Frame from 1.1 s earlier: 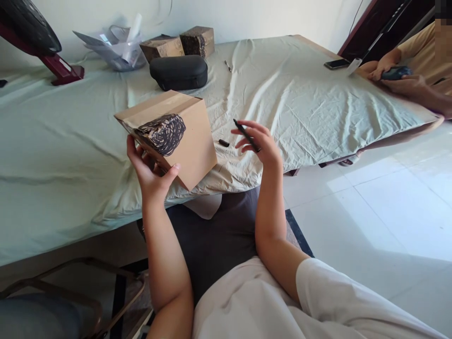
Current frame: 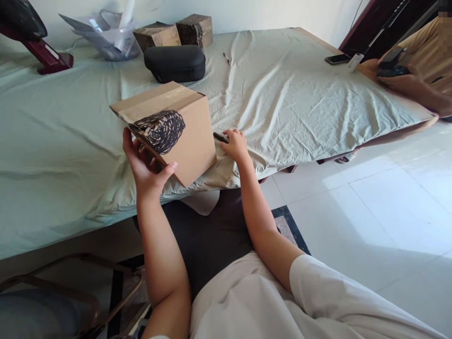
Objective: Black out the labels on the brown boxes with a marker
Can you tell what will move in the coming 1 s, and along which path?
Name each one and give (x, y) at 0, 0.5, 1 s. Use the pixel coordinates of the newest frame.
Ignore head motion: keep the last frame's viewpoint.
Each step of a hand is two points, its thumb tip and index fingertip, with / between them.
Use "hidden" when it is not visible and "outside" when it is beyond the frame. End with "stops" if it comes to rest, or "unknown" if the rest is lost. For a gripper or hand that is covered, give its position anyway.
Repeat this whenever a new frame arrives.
black marker pen: (224, 139) (220, 137) (231, 126)
black marker cap: (217, 136) (222, 128) (229, 119)
right hand: (225, 143)/(223, 134) (218, 138)/(218, 139) (230, 123)/(225, 127)

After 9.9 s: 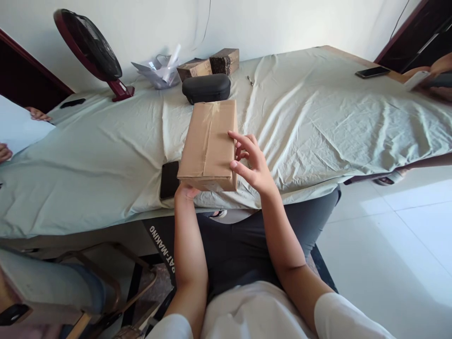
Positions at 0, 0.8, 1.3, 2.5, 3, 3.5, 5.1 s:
brown cardboard box: (209, 144) (237, 126) (221, 137) (221, 150) (213, 152) (214, 156) (211, 158)
left hand: (195, 158)/(203, 160) (239, 167)/(235, 136) (192, 157)/(197, 148) (213, 169)/(183, 135) (201, 167)/(190, 141) (203, 170)/(195, 144) (199, 171)/(191, 144)
right hand: (228, 163)/(225, 135) (263, 147)/(249, 146) (239, 171)/(241, 133) (245, 154)/(234, 146) (269, 141)/(266, 144) (250, 150)/(249, 152) (245, 162)/(244, 142)

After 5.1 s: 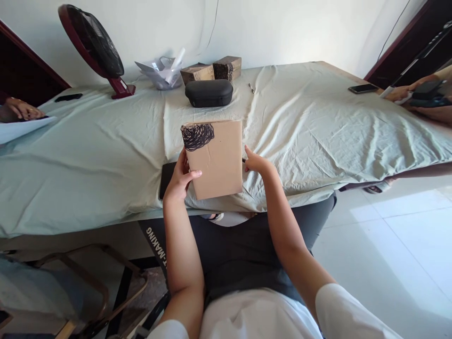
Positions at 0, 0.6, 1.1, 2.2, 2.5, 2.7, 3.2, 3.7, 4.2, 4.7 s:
brown cardboard box: (214, 159) (217, 159) (215, 162) (215, 161) (215, 161) (215, 161) (215, 161) (214, 161) (213, 159) (200, 152)
black marker pen: (244, 161) (270, 147) (235, 151) (233, 149) (232, 149) (229, 148) (226, 147) (222, 148) (232, 145) (256, 157)
left hand: (202, 172)/(195, 145) (202, 170)/(194, 145) (206, 172)/(194, 142) (203, 175)/(194, 149) (202, 174)/(194, 150) (202, 174)/(193, 149) (203, 174)/(193, 148) (203, 174)/(193, 147) (202, 172)/(192, 148) (194, 169)/(178, 148)
right hand: (246, 165)/(245, 146) (267, 137)/(259, 133) (210, 137)/(206, 134) (217, 142)/(214, 148) (212, 142)/(211, 147) (213, 140)/(209, 144) (205, 135)/(203, 136) (203, 135)/(201, 138) (218, 135)/(218, 137) (250, 157)/(249, 151)

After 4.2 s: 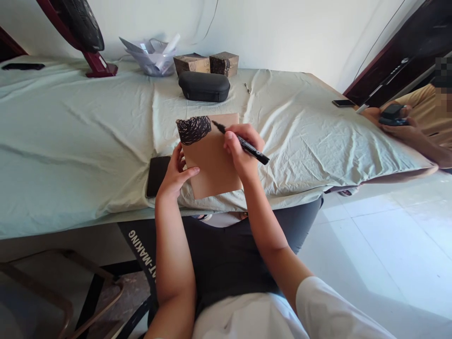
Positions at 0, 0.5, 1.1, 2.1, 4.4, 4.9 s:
brown cardboard box: (210, 156) (198, 148) (192, 146) (191, 146) (205, 136) (206, 137)
black marker pen: (242, 142) (255, 157) (242, 161) (235, 150) (243, 162) (243, 162)
left hand: (199, 169)/(188, 143) (191, 165)/(173, 141) (189, 165)/(168, 141) (186, 166)/(167, 140) unknown
right hand: (227, 130)/(224, 133) (250, 157)/(248, 150) (240, 166)/(240, 160) (231, 152)/(234, 146) (208, 163)/(227, 134) (211, 164)/(227, 134)

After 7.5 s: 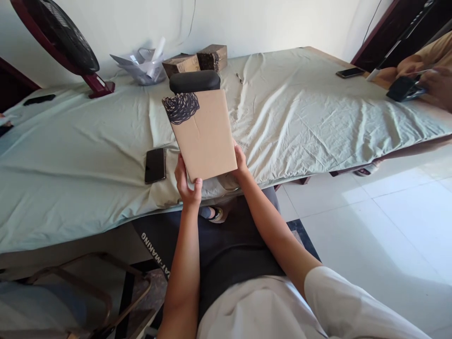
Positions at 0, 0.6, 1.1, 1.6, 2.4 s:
brown cardboard box: (203, 134) (209, 132) (220, 123) (215, 127) (206, 124)
left hand: (200, 180)/(181, 157) (203, 176)/(186, 151) (203, 153)/(200, 135) (199, 154)/(194, 142) (178, 155)/(177, 142)
right hand: (233, 141)/(217, 139) (233, 141)/(228, 147) (243, 140)/(240, 144) (240, 136)/(235, 138) (236, 135)/(230, 130)

